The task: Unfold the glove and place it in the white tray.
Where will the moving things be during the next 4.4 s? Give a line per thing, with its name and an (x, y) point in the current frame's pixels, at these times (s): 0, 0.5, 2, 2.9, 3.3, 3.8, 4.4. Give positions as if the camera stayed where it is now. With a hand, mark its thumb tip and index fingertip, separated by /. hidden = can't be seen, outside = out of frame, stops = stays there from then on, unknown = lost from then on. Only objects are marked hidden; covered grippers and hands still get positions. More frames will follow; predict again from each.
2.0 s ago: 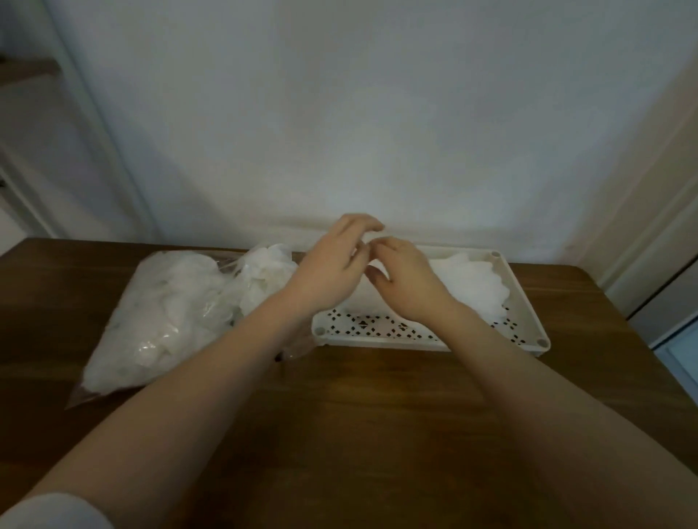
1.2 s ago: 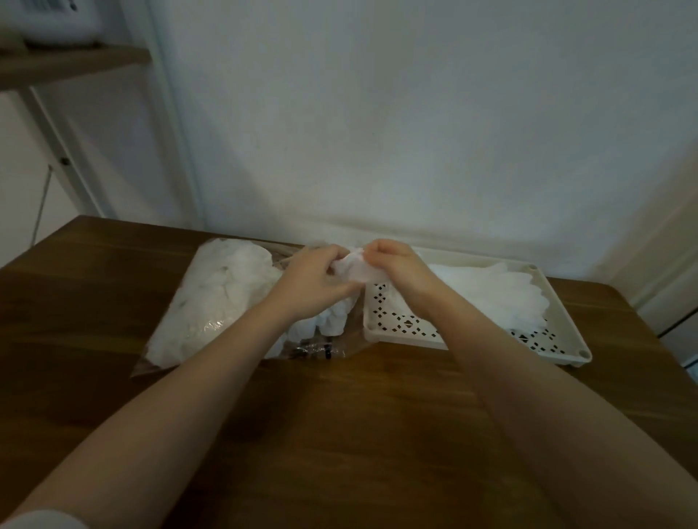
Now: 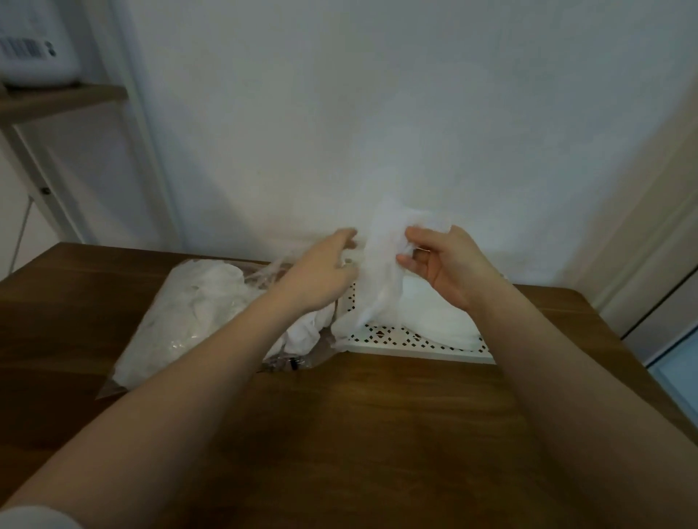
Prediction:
white disposable glove: (382, 262) (444, 275) (525, 218) (455, 291) (443, 287) (417, 304) (417, 304)
left hand: (353, 265)/(357, 227) (404, 211)/(412, 216) (433, 228)/(440, 229) (401, 299)/(382, 306) (404, 320)/(377, 309) (377, 262)/(376, 258) (321, 283)/(323, 274)
right hand: (404, 229)/(402, 225) (426, 235)/(412, 249) (536, 243)/(509, 220) (449, 303)/(476, 309) (406, 323)/(409, 290) (406, 277)/(407, 272) (324, 303)/(322, 298)

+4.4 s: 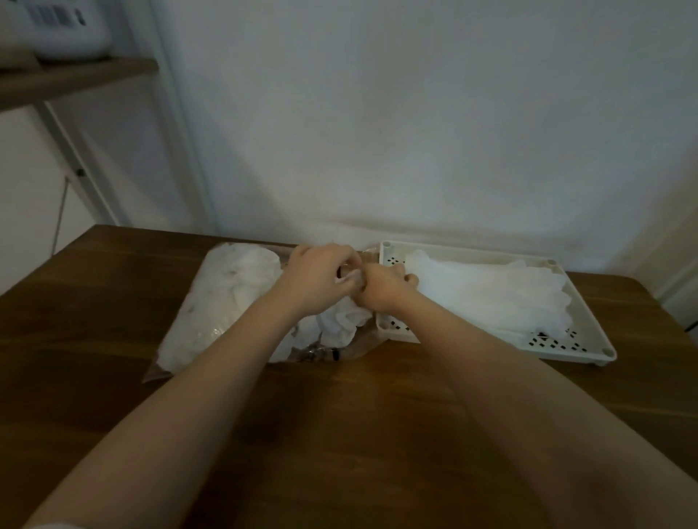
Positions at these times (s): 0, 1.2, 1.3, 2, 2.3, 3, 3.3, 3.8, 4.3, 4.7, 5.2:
white disposable glove: (349, 309) (439, 261) (454, 271) (540, 267) (587, 279) (556, 233) (513, 280) (493, 282) (483, 297) stops
white disposable glove: hidden hidden hidden hidden hidden hidden hidden hidden hidden (344, 317) (364, 305)
left hand: (361, 269)/(362, 259) (355, 262)/(351, 248) (379, 222)/(391, 216) (450, 216)/(465, 210) (469, 211)/(474, 239) (449, 237)/(459, 242) (417, 271)/(428, 284) (440, 299)/(413, 311) (419, 233)/(418, 237) (358, 238)/(370, 244) (365, 278)/(364, 274)
right hand: (361, 289)/(357, 283) (442, 186)/(429, 178) (442, 197)/(420, 182) (479, 249)/(456, 244) (518, 271)/(492, 269) (556, 239)/(542, 233) (497, 307)/(498, 310) (471, 306)/(471, 278) (448, 273)/(445, 259) (351, 308)/(358, 310) (379, 281)/(370, 290)

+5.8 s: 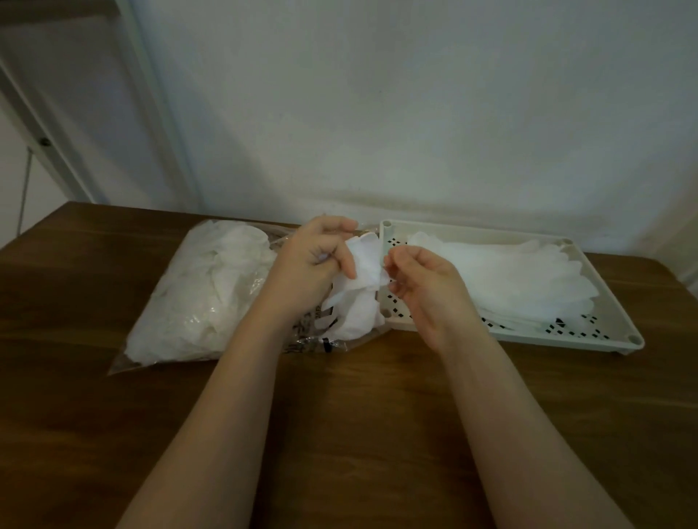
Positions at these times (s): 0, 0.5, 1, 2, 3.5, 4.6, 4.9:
white disposable glove: (360, 278) (366, 269) (402, 266) (478, 274) (478, 273) (512, 288) (512, 288)
white disposable glove: hidden hidden (332, 294) (356, 320) hidden (325, 304) (372, 264)
left hand: (343, 264)/(358, 275) (339, 229)/(354, 243) (315, 250)/(326, 240) (520, 206)/(496, 234) (413, 252)/(430, 265) (335, 199)/(355, 200) (380, 264)/(373, 237)
right hand: (392, 251)/(381, 256) (408, 232)/(396, 238) (418, 226)/(411, 221) (513, 200)/(478, 203) (486, 288)/(498, 263) (339, 292)/(340, 296) (404, 232)/(386, 233)

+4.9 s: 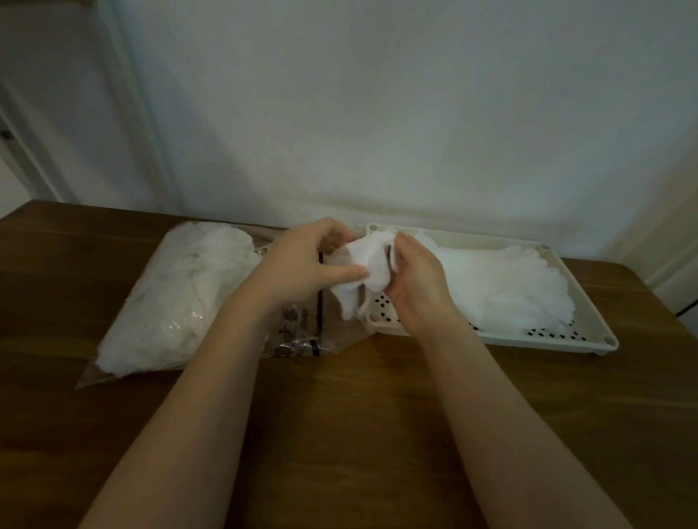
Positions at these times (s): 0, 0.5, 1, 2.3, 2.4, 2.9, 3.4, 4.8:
white disposable glove: (363, 267) (346, 247) (350, 247) (485, 248) (484, 235) (460, 267) (458, 282) (495, 290)
left hand: (369, 268)/(361, 241) (345, 218)/(359, 222) (322, 205)/(342, 220) (448, 205)/(454, 210) (450, 195)/(455, 199) (430, 262)/(449, 270) (438, 299)/(422, 310) (265, 234)/(258, 251)
right hand: (392, 236)/(374, 237) (409, 226)/(382, 239) (405, 233)/(389, 233) (552, 216)/(550, 246) (554, 201)/(550, 230) (510, 273)/(485, 266) (504, 263)/(516, 280) (278, 314)/(286, 280)

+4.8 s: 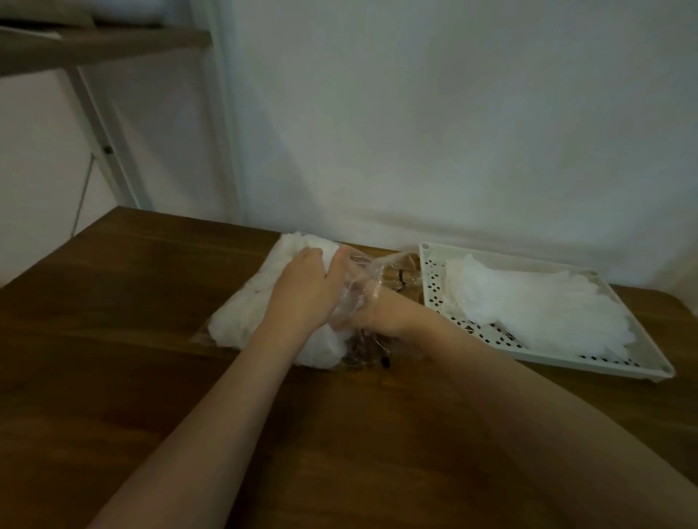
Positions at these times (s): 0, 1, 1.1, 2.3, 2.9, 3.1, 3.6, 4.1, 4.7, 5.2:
white disposable glove: hidden (416, 308) (417, 311) (620, 301) (688, 305) outside outside (634, 294) (560, 299) (549, 299)
left hand: (342, 249)/(328, 264) (422, 296)/(410, 283) (420, 312)/(403, 289) (552, 258)/(559, 219) (561, 228)/(565, 247) (584, 259)/(571, 238) (602, 209)/(598, 217) (525, 252)/(530, 234) (477, 261)/(496, 274) (525, 318)/(495, 279)
right hand: (345, 323)/(348, 291) (403, 287)/(400, 276) (401, 297)/(399, 299) (583, 217)/(556, 186) (620, 204)/(625, 202) (632, 197)/(633, 203) (611, 233)/(566, 242) (606, 258)/(598, 276) (567, 269)/(560, 251) (506, 340)/(509, 282)

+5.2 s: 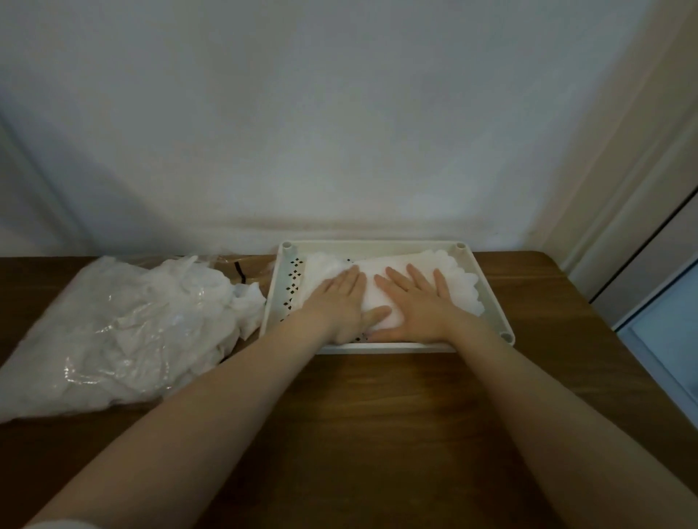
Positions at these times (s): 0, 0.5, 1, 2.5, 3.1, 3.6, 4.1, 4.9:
white disposable glove: (384, 288) (414, 301) stops
white disposable glove: hidden hidden (239, 323) (299, 317) (305, 333) (362, 300) (379, 289) (426, 195)
left hand: (385, 307)/(363, 269) (343, 249)/(345, 219) (219, 253)/(243, 253) (273, 254)/(267, 227) (302, 230)/(307, 251) (303, 235)/(310, 242) (354, 218)/(351, 244) (365, 173)/(369, 182)
right hand: (366, 334)/(375, 270) (368, 271)/(392, 250) (247, 310)/(246, 310) (270, 269)/(262, 274) (299, 264)/(294, 275) (368, 227)/(355, 250) (385, 259)/(372, 254) (486, 170)/(462, 161)

